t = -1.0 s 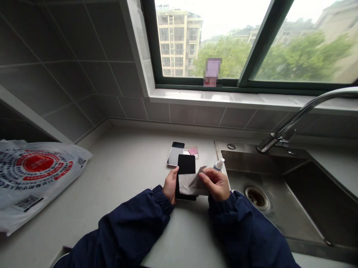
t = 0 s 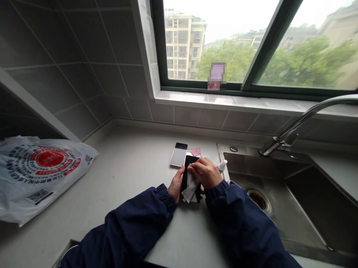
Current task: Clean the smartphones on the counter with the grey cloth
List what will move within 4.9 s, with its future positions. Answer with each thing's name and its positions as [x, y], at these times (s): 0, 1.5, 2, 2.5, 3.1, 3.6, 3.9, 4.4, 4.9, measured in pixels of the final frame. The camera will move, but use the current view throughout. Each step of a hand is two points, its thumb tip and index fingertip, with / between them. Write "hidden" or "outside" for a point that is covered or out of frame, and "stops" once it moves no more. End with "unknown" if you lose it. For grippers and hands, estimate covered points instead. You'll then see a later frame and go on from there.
grey cleaning cloth: [191, 187] [191, 179] [194, 182] [198, 183] [213, 196] [192, 195] [192, 187] [193, 180] [195, 170]
left hand: [184, 166]/[202, 174] [187, 168]/[203, 176] [192, 171]/[200, 174] [188, 168]/[201, 177] [185, 167]/[203, 181] [184, 166]/[195, 180] [186, 168]/[199, 171] [182, 166]/[197, 169] [183, 166]/[197, 164]
right hand: [190, 167]/[190, 167] [202, 173]/[202, 180] [202, 172]/[204, 179] [210, 172]/[212, 184] [227, 174]/[221, 191] [196, 180]/[189, 180] [195, 184]/[191, 180] [187, 192]/[184, 177] [185, 184]/[191, 163]

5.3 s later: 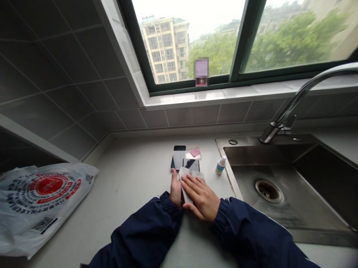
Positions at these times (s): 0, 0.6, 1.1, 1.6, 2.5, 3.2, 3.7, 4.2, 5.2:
black smartphone: [191, 181] [194, 182] [197, 190] [197, 186] [194, 179] [198, 189] stops
grey cleaning cloth: [191, 183] [193, 180] [201, 173] [197, 182] [192, 187] [202, 173] [203, 176] [203, 178] [202, 179]
left hand: [175, 168]/[197, 168] [177, 168]/[199, 169] [185, 171]/[202, 170] [183, 168]/[201, 171] [174, 167]/[202, 173] [184, 170]/[202, 168] [187, 174]/[204, 171] [192, 176]/[205, 172] unknown
right hand: [185, 204]/[181, 182] [190, 199]/[184, 180] [192, 188]/[191, 168] [189, 198]/[184, 180] [190, 215]/[182, 204] [196, 187]/[196, 167] [201, 181]/[202, 163] [203, 180]/[200, 163] [204, 178]/[201, 163]

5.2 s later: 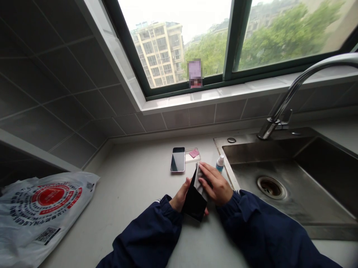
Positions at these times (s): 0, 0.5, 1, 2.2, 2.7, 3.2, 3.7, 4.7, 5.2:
grey cleaning cloth: [201, 180] [203, 180] [204, 181] [205, 180] [209, 176] [206, 176] [208, 174] [206, 178] [208, 179]
right hand: [203, 179]/[199, 165] [204, 177]/[201, 165] [205, 176]/[202, 166] [206, 175]/[203, 162] [210, 168]/[205, 164] [210, 169]/[200, 163] [209, 170]/[207, 167] [205, 171]/[200, 166] [205, 171]/[204, 171]

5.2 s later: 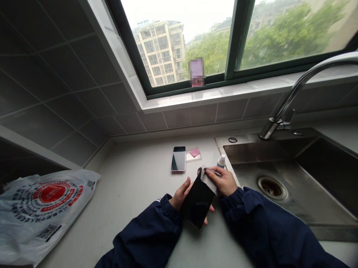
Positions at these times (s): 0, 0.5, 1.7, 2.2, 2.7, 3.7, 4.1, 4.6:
left hand: [191, 177]/[212, 194] [190, 176]/[211, 187] [191, 178]/[212, 192] [186, 174]/[207, 181] [189, 176]/[209, 187] [190, 178]/[210, 191] [189, 178]/[212, 191] [187, 177]/[207, 184]

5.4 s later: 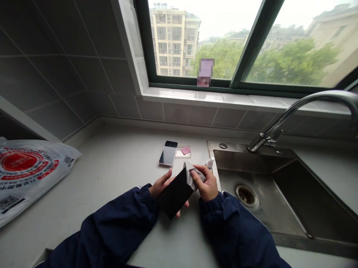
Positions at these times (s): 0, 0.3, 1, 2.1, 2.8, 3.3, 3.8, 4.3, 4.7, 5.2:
black smartphone: [178, 191] [177, 192] [177, 190] [177, 182] [174, 175] [179, 179] [177, 185] [174, 175] [171, 173] [177, 179]
grey cleaning cloth: [193, 175] [192, 176] [193, 174] [181, 174] [169, 185] [175, 184] [182, 171] [171, 186] [169, 184] [176, 175]
left hand: [173, 170]/[192, 184] [173, 170]/[191, 185] [174, 169]/[194, 179] [171, 164]/[187, 166] [159, 160]/[183, 166] [162, 163]/[186, 168] [169, 167]/[188, 167] [157, 159]/[180, 160] [155, 159]/[178, 160] [162, 159]/[185, 163]
right hand: [193, 171]/[193, 168] [191, 173]/[192, 166] [192, 173]/[193, 165] [184, 185]/[178, 176] [172, 212]/[164, 196] [172, 201]/[168, 181] [179, 186]/[182, 166] [175, 198]/[169, 184] [175, 200]/[168, 186] [181, 187]/[179, 170]

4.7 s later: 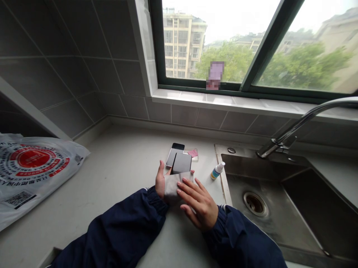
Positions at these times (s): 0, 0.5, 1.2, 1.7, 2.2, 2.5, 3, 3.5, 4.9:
black smartphone: [180, 176] [186, 183] [182, 179] [179, 176] [185, 182] [186, 185] [186, 191] [187, 191] [178, 177]
grey cleaning cloth: [178, 188] [185, 179] [181, 190] [175, 189] [179, 190] [182, 184] [192, 176] [189, 173] [176, 189]
left hand: [164, 161]/[187, 163] [170, 162]/[194, 167] [168, 161]/[190, 164] [163, 161]/[186, 164] [169, 166]/[195, 177] [174, 170]/[195, 177] [182, 176]/[198, 172] [184, 178]/[194, 169] [162, 161]/[181, 161]
right hand: [184, 205]/[177, 190] [190, 192]/[188, 174] [185, 203]/[180, 185] [178, 217]/[172, 194] [178, 211]/[174, 188] [182, 202]/[180, 182] [191, 188]/[193, 170] [193, 186]/[197, 167] [176, 215]/[171, 192]

